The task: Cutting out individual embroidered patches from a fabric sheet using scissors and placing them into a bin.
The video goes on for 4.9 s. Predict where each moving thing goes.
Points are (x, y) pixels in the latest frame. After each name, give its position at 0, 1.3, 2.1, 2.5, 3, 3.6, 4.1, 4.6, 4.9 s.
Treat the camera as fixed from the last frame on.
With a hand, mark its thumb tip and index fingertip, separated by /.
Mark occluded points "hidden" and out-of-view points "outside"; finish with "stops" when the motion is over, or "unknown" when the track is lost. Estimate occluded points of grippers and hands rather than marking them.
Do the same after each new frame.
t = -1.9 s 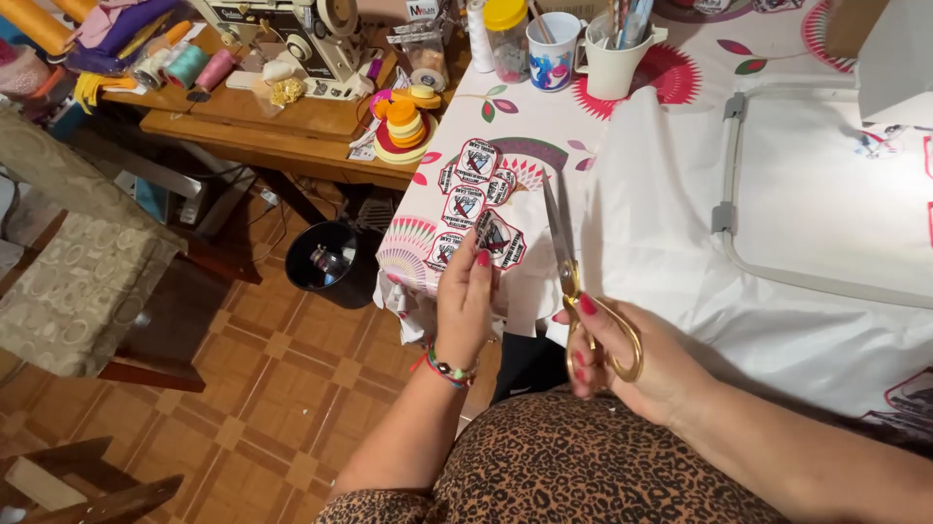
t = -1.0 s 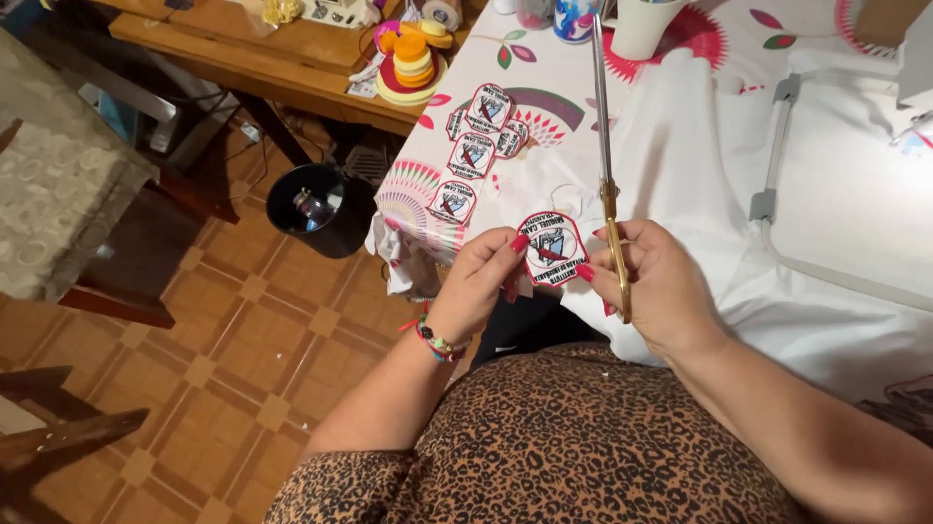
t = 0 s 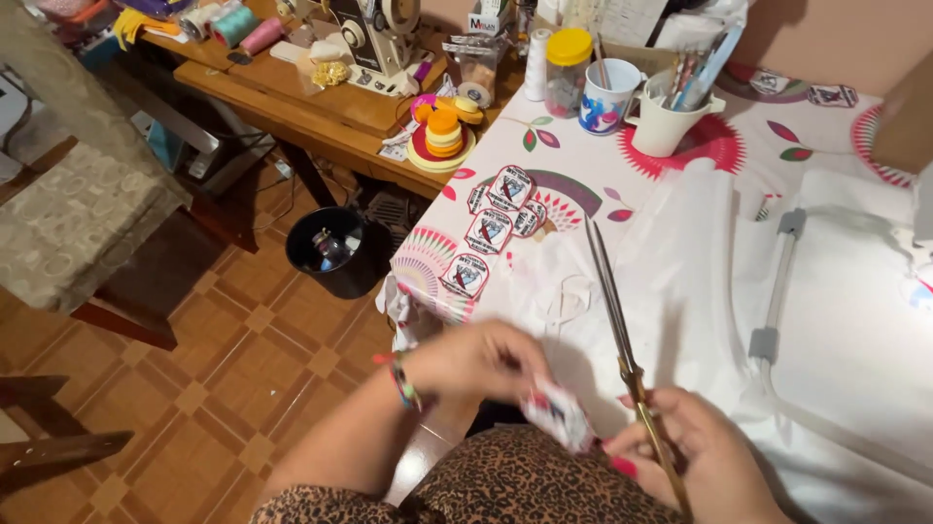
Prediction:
gold-handled scissors: (631, 376) (664, 363) (669, 276) (696, 275) (742, 310) (735, 308) (733, 293) (642, 277) (570, 396)
single embroidered patch: (557, 415) (537, 155) stops
strip of embroidered patches: (488, 231) (489, 219) (506, 387) (569, 391) (550, 371) (559, 365) (555, 385) (417, 308) (413, 341)
left hand: (536, 398)/(547, 389) (489, 161)/(467, 157) (547, 321)/(529, 319) (556, 416)/(524, 410) (462, 346)/(464, 339) (440, 331)/(463, 326) (466, 395)/(483, 365) (479, 365)/(459, 394) (451, 342)/(455, 346)
right hand: (620, 474)/(629, 409) (678, 445)/(630, 404) (632, 364)/(648, 322) (656, 333)/(691, 284) (689, 389)/(720, 344) (688, 381)/(723, 345) (687, 368)/(724, 329) (665, 325)/(633, 312) (599, 487)/(589, 447)

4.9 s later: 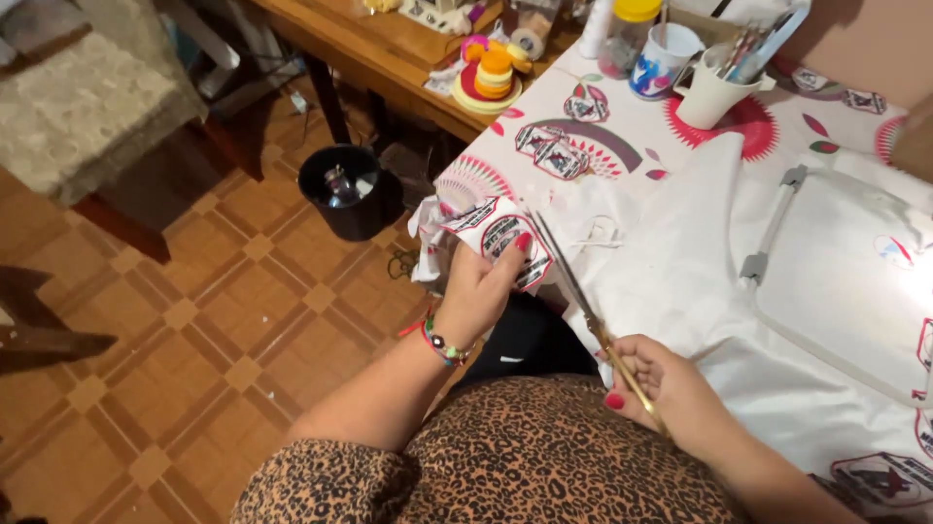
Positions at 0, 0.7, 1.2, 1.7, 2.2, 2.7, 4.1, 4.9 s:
gold-handled scissors: (595, 323) (597, 334) (597, 332) (595, 332) (595, 322) (596, 319) (608, 300) (648, 283)
strip of embroidered patches: (488, 226) (509, 254) (510, 252) (509, 250) (517, 251) (520, 244) (520, 253) (533, 133)
left hand: (522, 233)/(521, 241) (538, 255)/(546, 259) (539, 253)/(545, 266) (538, 252)/(559, 253) (548, 253)/(557, 263) (555, 246)/(573, 250) (577, 240)/(575, 239) (552, 161)/(566, 151)
right hand: (610, 404)/(606, 369) (600, 387)/(589, 368) (598, 385)/(594, 370) (595, 388)/(596, 376) (596, 372)/(593, 364) (594, 369)/(596, 361) (623, 307)/(603, 328) (667, 319)/(638, 319)

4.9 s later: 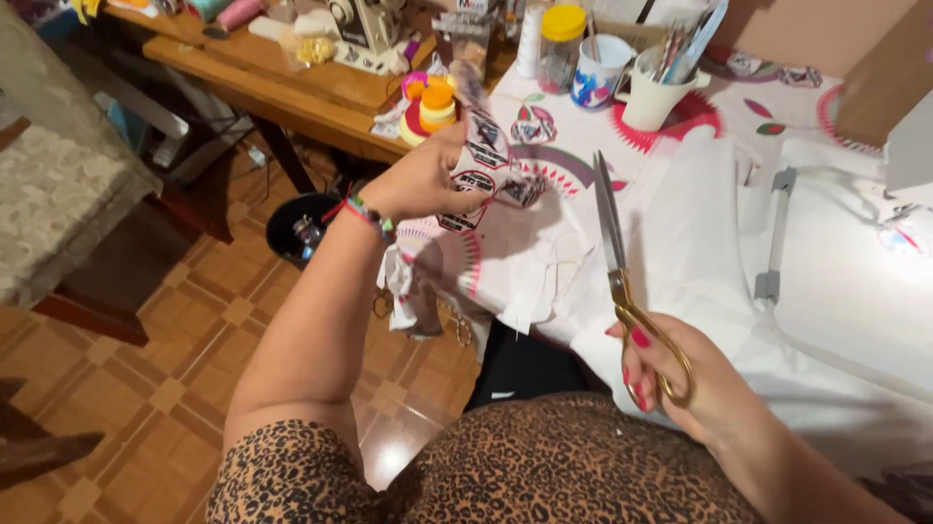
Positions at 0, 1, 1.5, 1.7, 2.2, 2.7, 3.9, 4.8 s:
gold-handled scissors: (620, 288) (589, 159) (560, 143) stops
strip of embroidered patches: (478, 160) (561, 157) (557, 135) stops
black waste bin: (303, 233) (303, 233) (303, 233) (303, 233) (303, 233) (303, 233) hidden (327, 329)
left hand: (492, 196)/(504, 183) (505, 129)/(509, 111) (285, 293)/(282, 300) (341, 375)/(335, 379) (382, 401)/(381, 394) (376, 321)/(372, 316) unknown
right hand: (634, 335)/(609, 336) (604, 204)/(622, 183) unknown

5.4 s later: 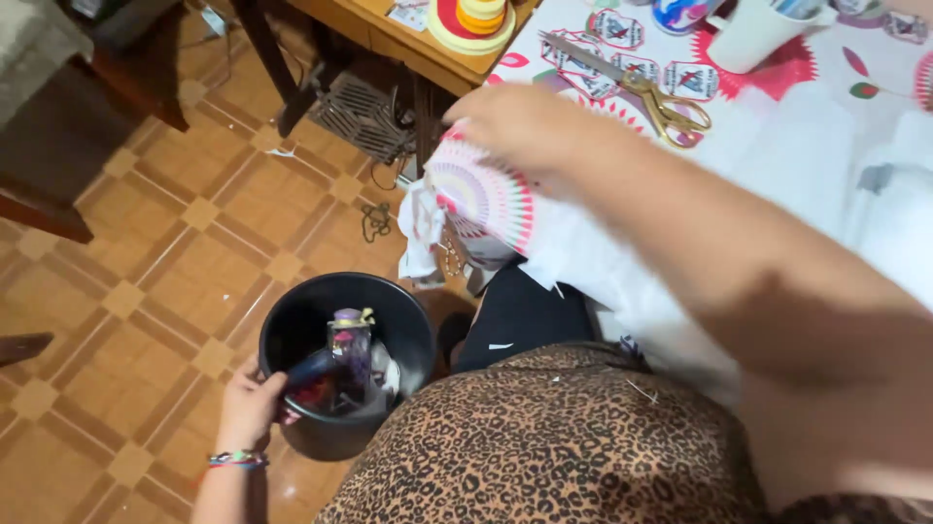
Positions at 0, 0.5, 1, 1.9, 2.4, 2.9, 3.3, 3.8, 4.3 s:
gold-handled scissors: (636, 84) (636, 84) (636, 84) (636, 84) (636, 84) (636, 84) (594, 98) (658, 74) outside
strip of embroidered patches: (634, 73) (634, 73) (634, 73) (634, 73) (634, 73) (634, 73) (634, 73) (634, 73) (629, 92)
black waste bin: (347, 364) (408, 383) (481, 391) (386, 350) (310, 406) (312, 431) (302, 429) stops
white fabric scraps: (576, 247) (576, 247) (555, 268) (381, 367) (326, 410) (335, 424) (336, 442) stops
left hand: (286, 374)/(283, 362) (314, 372)/(299, 331) (388, 344)/(364, 300) (335, 365)/(323, 339) (319, 435)/(296, 426) (293, 378)/(266, 381) (365, 277)/(353, 247) (543, 204)/(549, 195) (645, 114)/(628, 74)
right hand: (460, 127)/(453, 118) (646, 165)/(625, 147) (531, 201)/(540, 165) (832, 508)/(768, 471) (873, 516)/(831, 508) (751, 308)/(744, 322) (611, 121)/(601, 98) (658, 101)/(660, 68) outside/(790, 514)

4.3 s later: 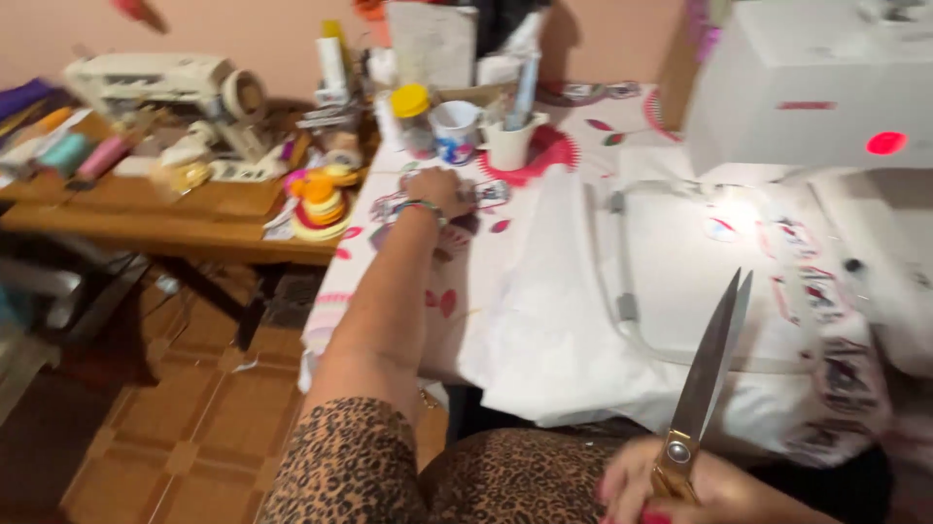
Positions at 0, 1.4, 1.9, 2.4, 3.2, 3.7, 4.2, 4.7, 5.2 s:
gold-handled scissors: (679, 444) (567, 397) (560, 408) (528, 410) (519, 407) (516, 408) (511, 407) stops
strip of embroidered patches: (459, 195) (416, 439) (444, 452) (442, 425) (435, 415) (423, 430) (430, 427) (436, 426) (439, 426)
left hand: (474, 206)/(453, 184) (423, 408)/(425, 394) (452, 423)/(457, 429) (447, 400)/(448, 402) (439, 390)/(442, 385) (435, 396)/(426, 420) (444, 395)/(436, 417) (449, 394)/(438, 415) (454, 393)/(446, 413)
right hand: (641, 503)/(610, 492) (606, 454)/(575, 432) (608, 477)/(572, 432) (568, 470)/(548, 437) (552, 468)/(539, 436) stops

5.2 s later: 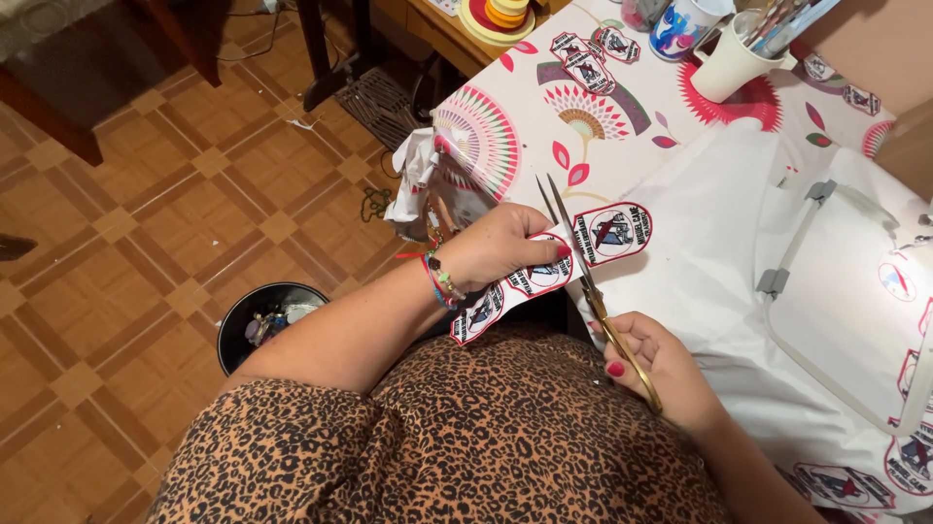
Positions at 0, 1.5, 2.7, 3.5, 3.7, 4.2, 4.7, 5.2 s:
gold-handled scissors: (592, 295) (592, 291) (579, 264) (670, 276) (688, 291) (692, 301) (604, 302) (608, 308)
strip of embroidered patches: (539, 268) (537, 259) (501, 232) (574, 139) (556, 139) stops
single embroidered patch: hidden hidden (580, 211) (580, 211) (582, 207) (587, 178) (566, 240) (568, 255)
left hand: (567, 251)/(550, 262) (559, 231)/(536, 251) (541, 205)/(543, 211) (611, 116)/(619, 93) (585, 199)/(609, 179) (568, 185)/(566, 159) (575, 238)/(568, 223) (581, 258)/(580, 242)
right hand: (599, 361)/(593, 333) (601, 353)/(593, 331) (582, 283)/(578, 306) (678, 324)/(633, 302) (685, 350)/(659, 324) (690, 359)/(661, 333) (604, 360)/(605, 333) (620, 366)/(610, 343)

